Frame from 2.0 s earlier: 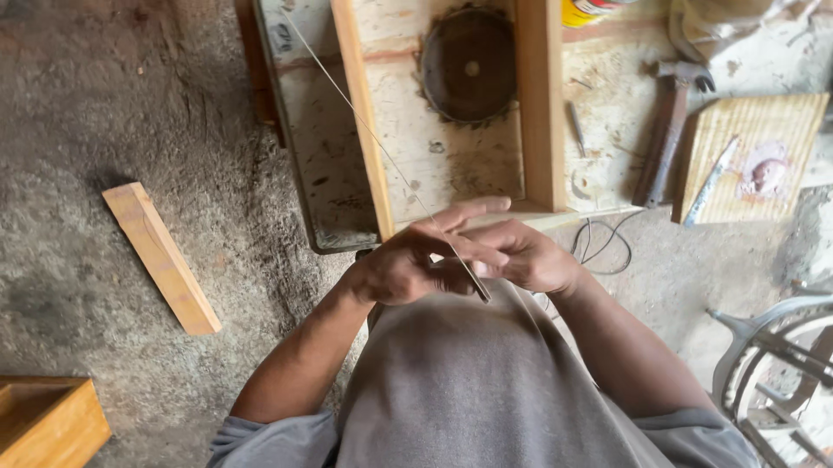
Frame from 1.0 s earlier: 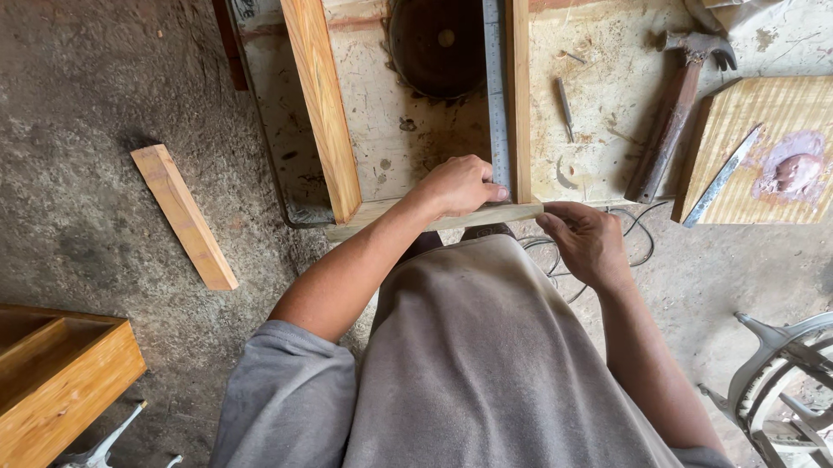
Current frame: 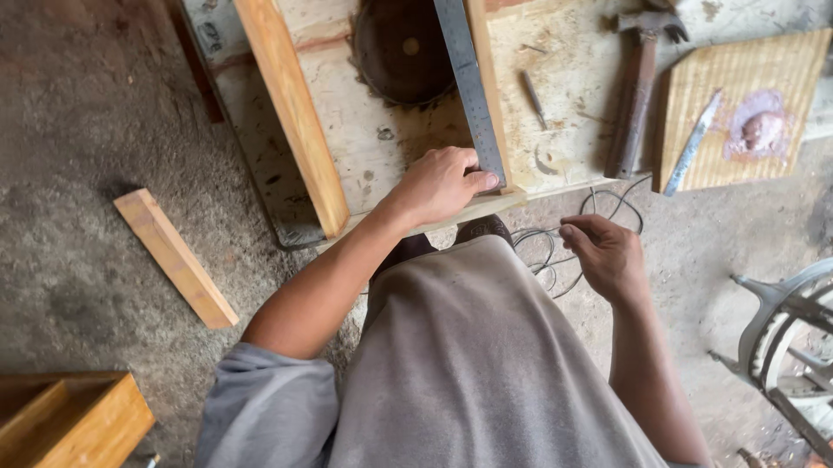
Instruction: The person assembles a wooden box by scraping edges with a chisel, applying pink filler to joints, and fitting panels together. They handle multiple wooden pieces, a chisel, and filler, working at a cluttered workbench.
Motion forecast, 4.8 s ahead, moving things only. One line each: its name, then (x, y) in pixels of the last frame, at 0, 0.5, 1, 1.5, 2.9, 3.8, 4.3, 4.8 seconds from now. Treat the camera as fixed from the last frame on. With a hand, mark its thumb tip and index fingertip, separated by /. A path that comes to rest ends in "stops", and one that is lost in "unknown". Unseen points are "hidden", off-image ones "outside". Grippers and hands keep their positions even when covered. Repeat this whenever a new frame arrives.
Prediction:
steel try square with dark handle: (469, 81) (580, 56) (582, 38) stops
pointed steel knife blade: (692, 143) (658, 134) (684, 150) (744, 185) (567, 164) (544, 163) (546, 160) (529, 157)
left hand: (496, 183)/(477, 183) (586, 178)/(559, 172) (572, 154)/(560, 129) (447, 227)/(426, 197) (426, 226)/(423, 200) (419, 215)/(422, 197) stops
right hand: (561, 227)/(561, 223) (644, 176)/(653, 189) (670, 187)/(664, 180) (732, 210)/(731, 190) (578, 167)/(569, 160) (584, 157)/(540, 164) (577, 156)/(546, 164) (570, 148)/(537, 155)

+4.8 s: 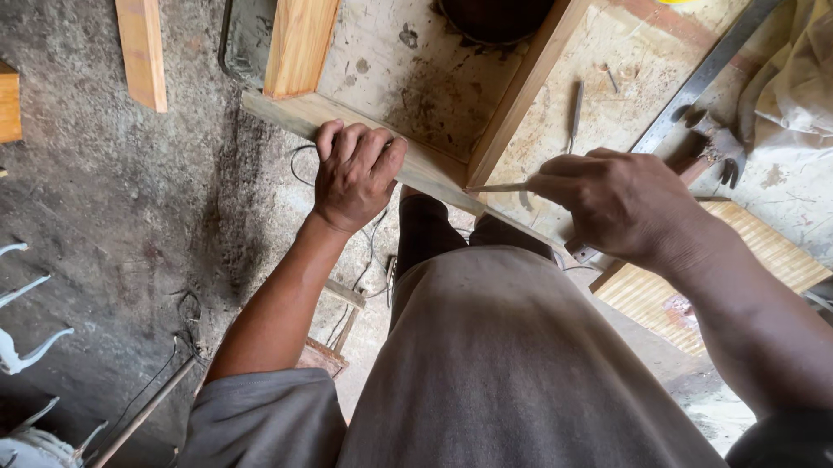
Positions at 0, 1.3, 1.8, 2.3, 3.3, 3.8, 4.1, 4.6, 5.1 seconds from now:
pointed steel knife blade: (523, 187) (534, 182) (562, 178) (550, 189) (533, 190) (566, 183) (542, 195) (534, 187) (525, 184)
right hand: (567, 210)/(534, 192) (579, 188)/(528, 189) (582, 184)/(560, 176) (562, 194)/(548, 193) (565, 197)/(560, 214) (575, 181)/(550, 184) (560, 199)/(535, 203) (546, 190)/(526, 189) (549, 189)/(539, 195)

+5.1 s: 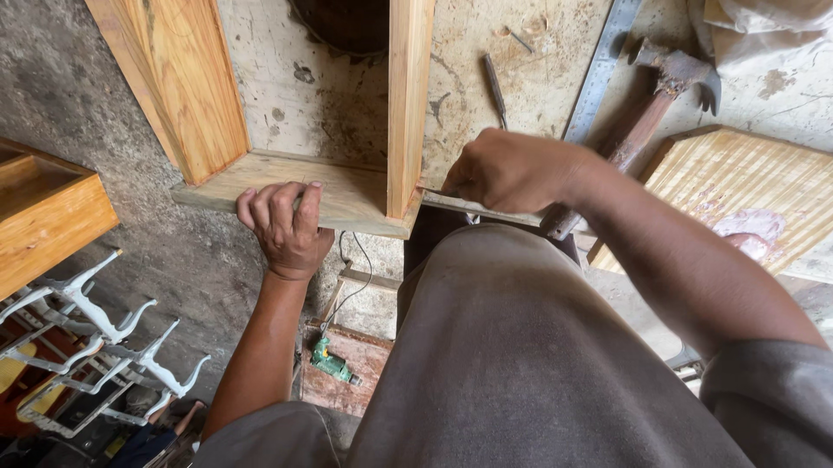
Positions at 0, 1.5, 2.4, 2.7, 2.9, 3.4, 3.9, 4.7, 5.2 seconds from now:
pointed steel knife blade: (446, 192) (460, 211) (472, 235) (457, 227) (472, 207) (466, 211) (462, 215) (445, 217) (449, 166)
right hand: (471, 193)/(470, 197) (459, 211)/(443, 213) (481, 254)/(466, 219) (480, 242)/(453, 223) (490, 208)/(469, 195) (477, 218)/(461, 209) (467, 222)/(450, 218) (465, 219)/(456, 224) (472, 146)/(464, 166)

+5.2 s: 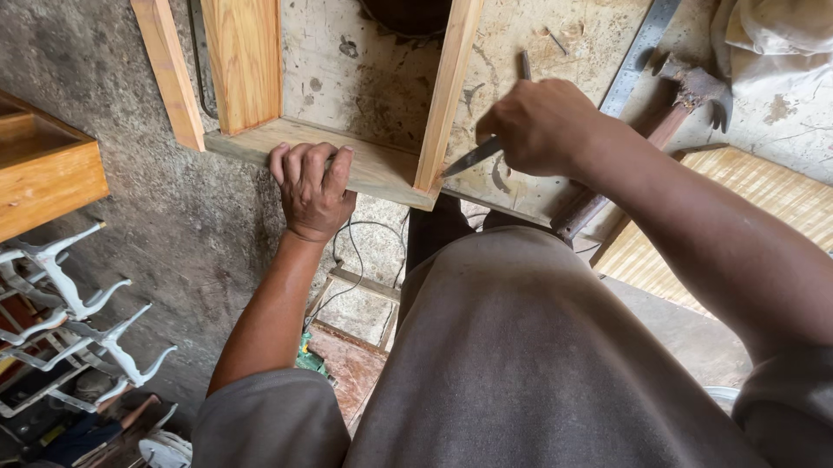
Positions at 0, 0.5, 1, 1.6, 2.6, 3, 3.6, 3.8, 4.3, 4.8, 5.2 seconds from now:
pointed steel knife blade: (484, 152) (469, 146) (488, 157) (325, 117) outside outside outside outside outside outside outside
left hand: (340, 175)/(348, 150) (336, 160)/(347, 136) (316, 156)/(310, 134) (240, 175)/(223, 139) (226, 123)/(214, 77) (239, 124)/(226, 77) (232, 124)/(224, 78) (226, 123)/(216, 79) (220, 120)/(219, 87) (234, 193)/(235, 180) (305, 265)/(306, 258)
right hand: (511, 135)/(497, 154) (496, 132)/(486, 141) (506, 161)/(499, 148) (323, 135)/(336, 114) outside outside outside outside outside outside outside

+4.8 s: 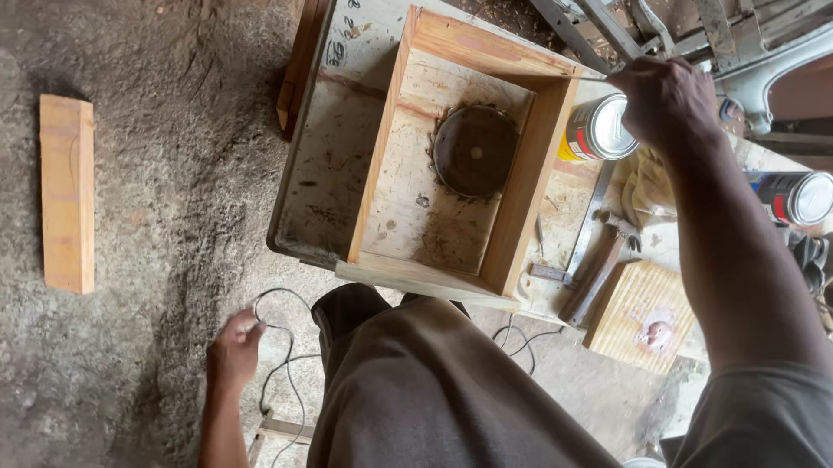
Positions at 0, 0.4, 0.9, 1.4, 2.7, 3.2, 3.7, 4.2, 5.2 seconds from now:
pointed steel knife blade: (601, 79) (595, 82) (572, 82) (571, 88) (575, 194) (573, 184) (570, 199) (587, 107) (578, 105)
left hand: (264, 328)/(254, 315) (326, 403)/(312, 400) (338, 377)/(323, 369) (337, 401)/(320, 397) (347, 388)/(329, 378) (346, 390)/(329, 380) (342, 386)/(325, 376) (324, 375)/(310, 365) (343, 318)/(324, 297)
right hand: (644, 99)/(611, 85) (637, 74)/(608, 77) (591, 107)/(572, 89) (593, 118)/(576, 94) (587, 195)/(577, 189) (596, 184)/(580, 180) (592, 196)/(574, 196) (604, 133)/(593, 110) (594, 140)/(574, 114)

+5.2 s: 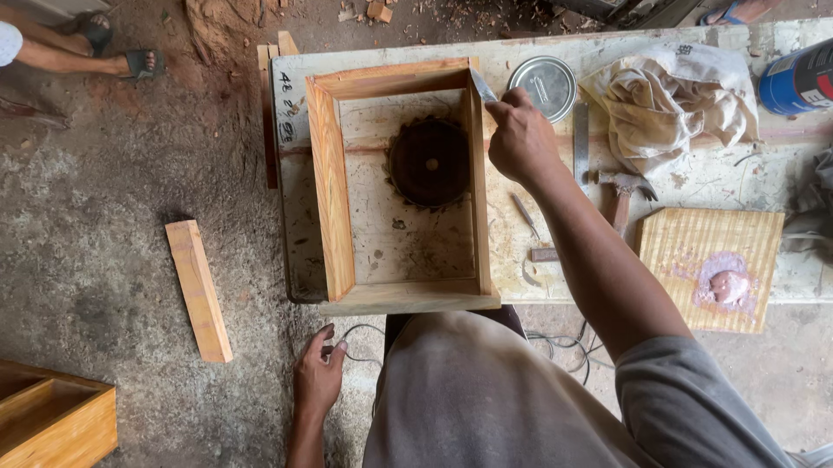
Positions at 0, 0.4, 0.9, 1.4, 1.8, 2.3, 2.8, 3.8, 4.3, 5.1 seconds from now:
pointed steel knife blade: (487, 94) (484, 96) (491, 80) (491, 221) (437, 291) (365, 324) (376, 334) (386, 320) (531, 393) (652, 396)
left hand: (342, 349)/(327, 333) (357, 382)/(345, 368) (372, 403)/(360, 393) (354, 396)/(346, 385) (285, 385)/(286, 377) (280, 375)/(283, 370) (266, 372)/(269, 368) (266, 368)/(269, 363) (257, 357)/(260, 351) (243, 280)/(239, 263)
right hand: (516, 122)/(490, 102) (511, 105)/(491, 93) (513, 75)/(489, 71) (511, 231)/(507, 218) (449, 308)/(454, 298) (367, 333)/(369, 321) (383, 341)/(379, 334) (403, 320)/(394, 319) (537, 418)/(539, 404) (637, 409)/(654, 403)

